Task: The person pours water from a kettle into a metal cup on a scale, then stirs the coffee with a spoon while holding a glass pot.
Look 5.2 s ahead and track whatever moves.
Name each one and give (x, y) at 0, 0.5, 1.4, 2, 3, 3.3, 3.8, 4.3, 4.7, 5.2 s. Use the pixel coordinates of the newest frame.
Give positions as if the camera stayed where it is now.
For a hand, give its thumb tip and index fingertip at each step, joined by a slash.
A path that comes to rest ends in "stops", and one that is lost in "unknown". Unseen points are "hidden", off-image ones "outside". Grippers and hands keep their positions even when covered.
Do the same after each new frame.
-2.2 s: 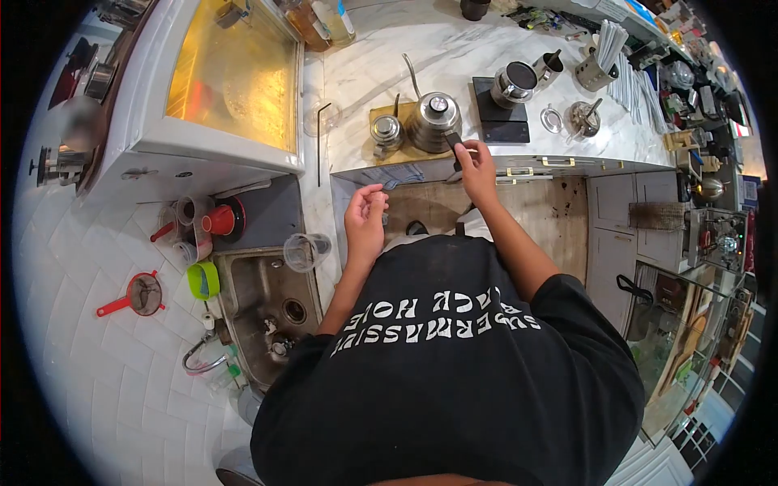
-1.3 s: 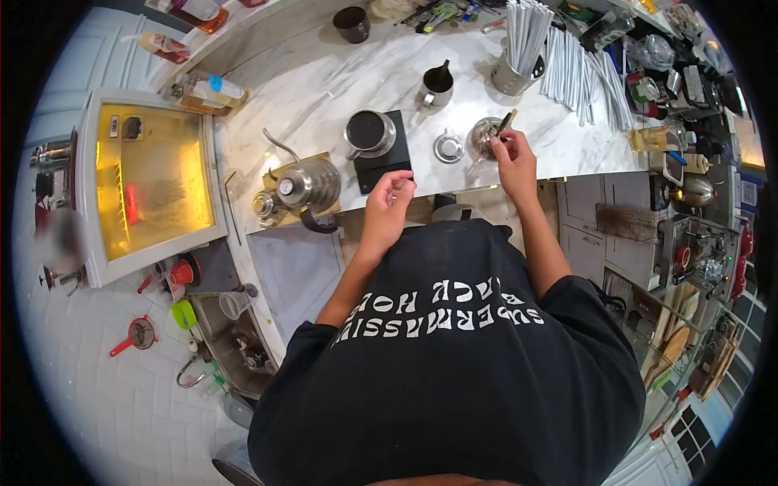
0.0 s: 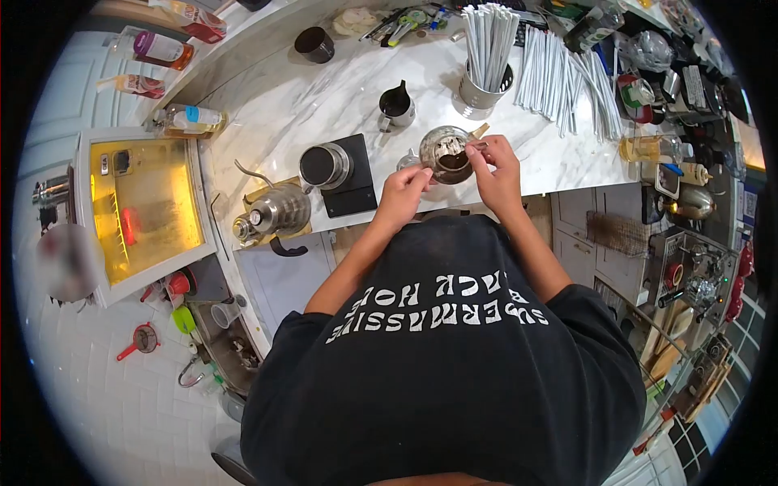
glass teapot with coffee grounds: (447, 154) (396, 136) (363, 121) (348, 153) (245, 189) (235, 195) (222, 213) (220, 210) (224, 209) (224, 198)
metal spoon: (466, 149) (418, 144) (410, 138) (391, 161) (327, 154) (264, 207) (254, 221) (247, 224) (259, 215) (271, 186)
left hand: (427, 172)/(428, 187) (389, 178)/(379, 198) (368, 172)/(363, 192) (356, 197)/(349, 217) (255, 218)/(259, 236) (246, 228)/(248, 245) (237, 248)/(237, 260) (233, 246)/(236, 258) (239, 243)/(240, 259) (240, 228)/(244, 243)
right hand: (469, 149)/(470, 146) (424, 157)/(421, 145) (417, 152)/(414, 143) (396, 158)/(383, 158) (320, 184)/(305, 178) (257, 239)/(241, 238) (246, 247)/(225, 248) (243, 255)/(223, 256) (240, 240)/(237, 230) (256, 208)/(253, 200)

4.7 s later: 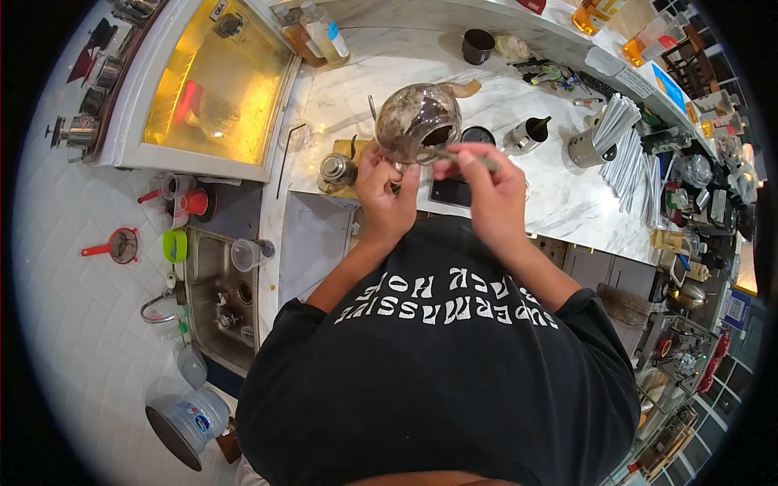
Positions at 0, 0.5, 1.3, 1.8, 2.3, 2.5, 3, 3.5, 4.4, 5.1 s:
glass teapot with coffee grounds: (418, 123) (399, 116) (405, 119) (418, 129) (429, 134) (435, 139) (431, 140) (427, 129) (433, 122) (453, 138)
metal spoon: (447, 152) (470, 134) (503, 150) (502, 164) (516, 167) (475, 172) (457, 169) (472, 153) (502, 155) (489, 162)
left hand: (415, 167)/(399, 184) (400, 154)/(392, 173) (400, 156)/(393, 172) (413, 164)/(402, 180) (421, 170)/(409, 188) (426, 181)/(410, 198) (424, 182)/(406, 196) (423, 169)/(410, 184) (425, 158)/(414, 174) (443, 178)/(426, 191)
right hand: (457, 161)/(450, 150) (500, 142)/(486, 133) (514, 178)/(514, 166) (512, 194)/(510, 180) (542, 196)/(540, 179) (495, 195)/(490, 184) (471, 192)/(466, 177) (492, 160)/(477, 152) (524, 181)/(520, 167) (504, 165)/(488, 161)

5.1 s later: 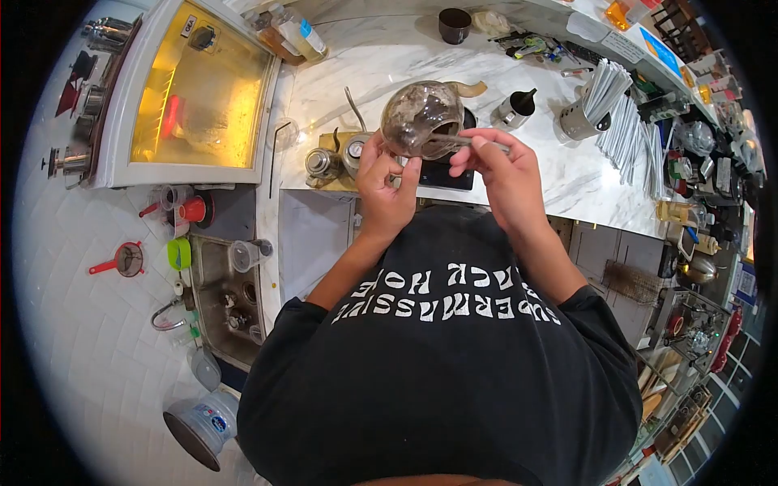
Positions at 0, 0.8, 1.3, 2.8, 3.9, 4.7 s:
glass teapot with coffee grounds: (422, 119) (401, 121) (432, 116) (404, 109) (429, 109) (427, 115)
metal spoon: (457, 140) (483, 135) (463, 140) (492, 115) (466, 125) (467, 131)
left hand: (415, 161)/(399, 176) (399, 160)/(392, 180) (432, 159)/(421, 178) (411, 144)/(410, 163) (436, 148)/(429, 166) (434, 156)/(424, 173)
right hand: (473, 141)/(457, 138) (496, 163)/(490, 151) (483, 162)/(472, 147) (512, 124)/(504, 111) (488, 139)/(479, 125) (483, 124)/(464, 126)

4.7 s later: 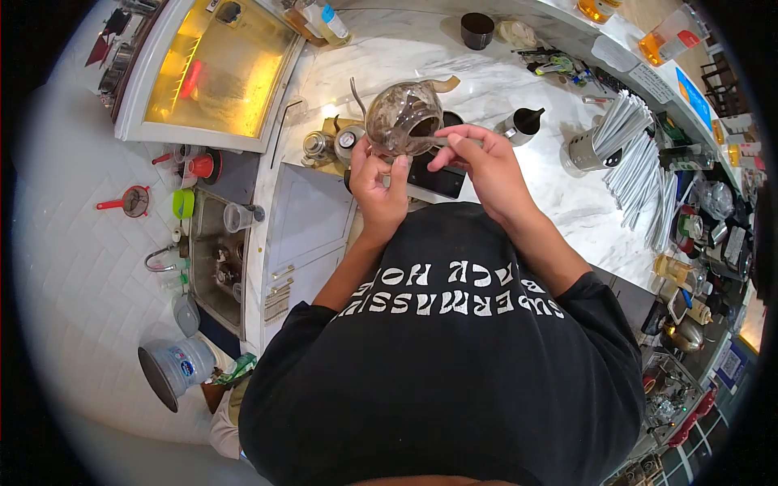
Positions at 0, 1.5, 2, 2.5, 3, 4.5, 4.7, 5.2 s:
glass teapot with coffee grounds: (404, 119) (404, 116) (406, 120) (385, 113) (390, 114) (396, 118) (386, 117) (385, 117)
metal spoon: (435, 141) (430, 135) (433, 143) (462, 122) (472, 122) (450, 139) (472, 130) (481, 121)
left hand: (403, 160)/(391, 175) (402, 156)/(392, 172) (401, 159)/(391, 172) (384, 150)/(379, 166) (384, 148)/(382, 165) (397, 161)/(389, 177) (389, 157)/(384, 175) (388, 157)/(384, 171)
right hand: (452, 137)/(434, 136) (451, 154)/(439, 140) (447, 149)/(435, 144) (484, 128)/(469, 122) (496, 141)/(490, 127) (477, 142)/(459, 136) (499, 140)/(482, 131) (500, 147)/(494, 132)

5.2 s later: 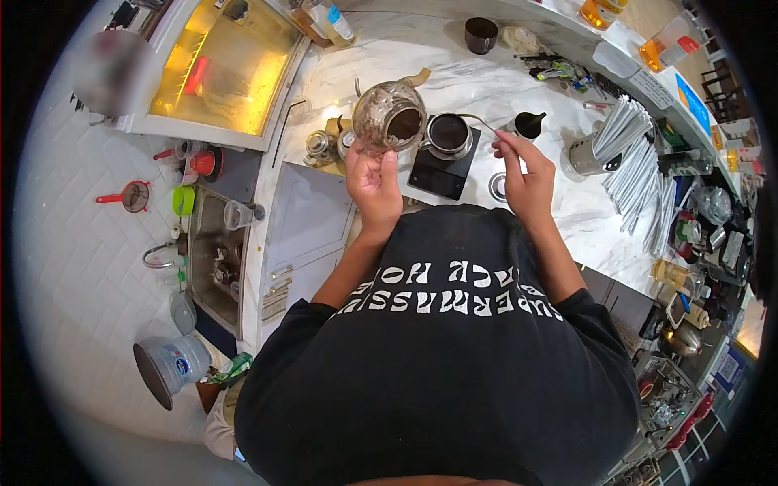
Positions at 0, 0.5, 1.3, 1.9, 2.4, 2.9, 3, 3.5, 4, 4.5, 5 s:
glass teapot with coffee grounds: (390, 117) (395, 122) (376, 125) (365, 120) (387, 94) (395, 89) (396, 92) (387, 104) (375, 113) (378, 124) (377, 127)
metal spoon: (484, 123) (447, 143) (392, 153) (411, 138) (479, 135) (467, 142) (466, 132) (396, 127) (381, 132) (390, 148) (391, 149)
left hand: (392, 156)/(388, 170) (395, 163)/(384, 179) (371, 166)/(356, 180) (361, 159)/(353, 175) (379, 129)/(369, 147) (386, 122)/(378, 137) (386, 125)/(379, 138) (377, 141)/(364, 154) (367, 151)/(354, 164) (369, 162)/(358, 173) (371, 167)/(357, 178)
right hand: (503, 148)/(497, 133) (482, 170)/(474, 154) (408, 161)/(397, 154) (442, 141)/(428, 138) (497, 153)/(487, 143) (479, 171)/(474, 154) (481, 163)/(476, 144) (420, 155)/(404, 136) (405, 164)/(387, 142) (416, 174)/(397, 158) (415, 176)/(399, 161)

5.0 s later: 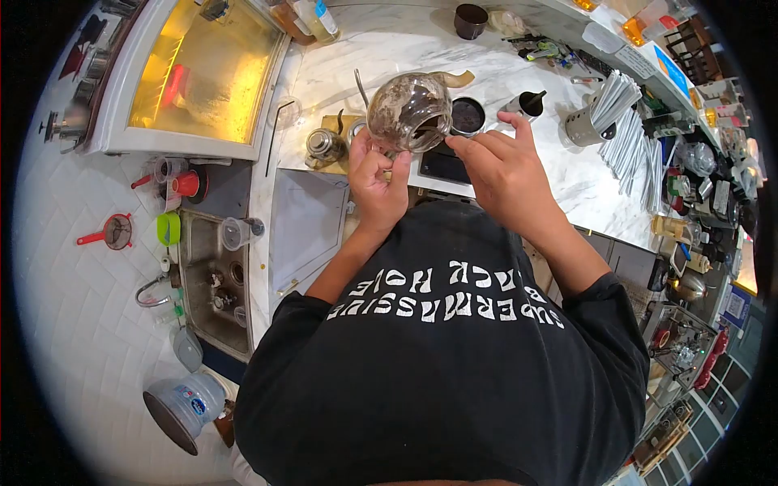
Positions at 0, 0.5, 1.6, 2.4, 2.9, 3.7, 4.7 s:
glass teapot with coffee grounds: (410, 112) (419, 113) (402, 95) (407, 94) (420, 100) (424, 103) (404, 102)
metal spoon: (442, 131) (446, 135) (502, 117) (493, 112) (446, 125) (448, 127) (481, 124)
left hand: (407, 155)/(392, 168) (415, 153)/(398, 166) (401, 133)/(392, 152) (401, 132)/(392, 149) (414, 143)/(400, 157) (416, 143)/(403, 156) (402, 137)/(393, 155)
right hand: (470, 157)/(455, 143) (469, 159)/(459, 145) (521, 132)/(509, 124) (518, 151)/(511, 125) (475, 154)/(462, 129) (466, 148)/(455, 133) (508, 134)/(492, 129)

